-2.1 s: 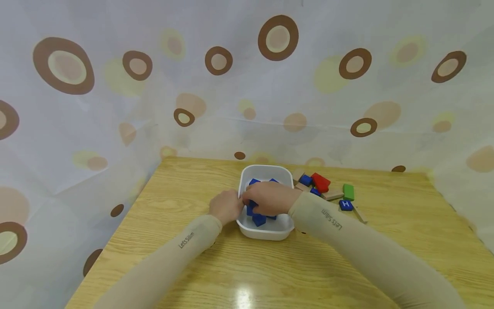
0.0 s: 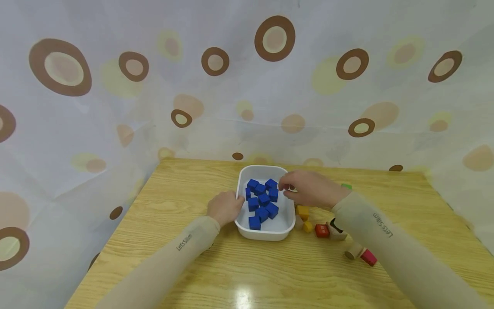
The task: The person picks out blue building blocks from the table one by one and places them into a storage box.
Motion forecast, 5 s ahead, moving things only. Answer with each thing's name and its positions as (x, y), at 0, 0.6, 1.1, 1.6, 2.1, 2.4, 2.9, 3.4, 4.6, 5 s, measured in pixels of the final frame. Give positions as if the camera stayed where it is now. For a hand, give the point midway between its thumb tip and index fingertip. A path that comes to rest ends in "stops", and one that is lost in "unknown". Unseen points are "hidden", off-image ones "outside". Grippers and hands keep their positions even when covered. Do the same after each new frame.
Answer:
blue block with letter H: (344, 205) (344, 205) (344, 205) (342, 204) (341, 203) (340, 201) (322, 194) (301, 190) (265, 201) (268, 211)
right hand: (286, 193) (318, 185) (337, 196) (339, 202) (338, 204) (337, 202) (319, 197) (298, 192) (268, 205) (271, 214)

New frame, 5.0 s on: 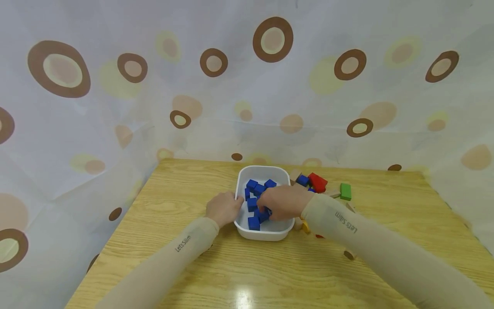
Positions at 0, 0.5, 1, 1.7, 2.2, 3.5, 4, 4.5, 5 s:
blue block with letter H: (267, 211) (272, 220) (273, 225) stops
blue rectangular block: (311, 191) (311, 191) (311, 191) (311, 191) (311, 191) (310, 192) (311, 192) (310, 191) (292, 187)
right hand: (270, 214) (274, 222) (273, 222) (287, 194) (307, 181) (312, 190) (313, 191) (313, 189) (293, 186)

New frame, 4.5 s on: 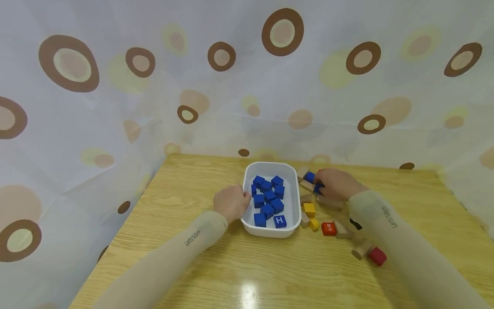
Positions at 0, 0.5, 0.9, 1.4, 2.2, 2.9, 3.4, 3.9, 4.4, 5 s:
blue rectangular block: (318, 188) (300, 184) (278, 180) (262, 183) (271, 198) (275, 202) stops
red rectangular block: (332, 182) (332, 182) (332, 182) (332, 182) (332, 182) (332, 182) (332, 182) (337, 192) (344, 197) (344, 197)
right hand: (321, 187) (300, 183) (279, 180) (266, 181) (266, 186) (281, 176) (311, 171) (320, 174) (326, 176) (329, 181)

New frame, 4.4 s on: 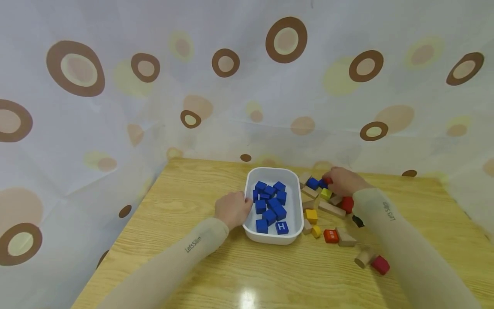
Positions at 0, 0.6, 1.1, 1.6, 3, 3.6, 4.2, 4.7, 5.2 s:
blue rectangular block: (323, 184) (323, 184) (321, 184) (324, 179) (260, 191) (255, 207) (256, 211) stops
red rectangular block: (328, 180) hidden hidden hidden (339, 185) stops
right hand: (328, 183) (331, 188) (329, 187) (331, 184) (271, 193) (266, 203) (262, 198) (273, 187) (303, 176)

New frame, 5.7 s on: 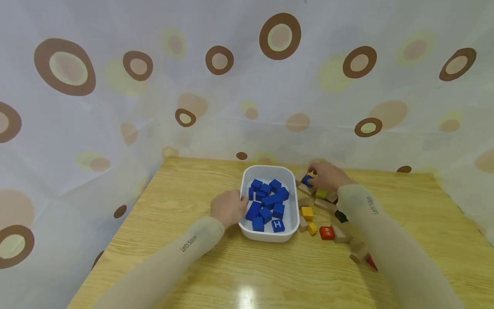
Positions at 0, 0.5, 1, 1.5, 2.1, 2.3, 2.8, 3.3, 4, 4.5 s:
small blue block: (307, 180) (308, 180) (303, 178) (291, 182) (271, 198) (268, 201) (266, 203) (254, 201) (252, 202) hidden
right hand: (311, 176) (311, 178) (304, 178) (291, 183) (272, 200) (271, 201) (268, 203) (256, 200) (260, 202) (266, 200)

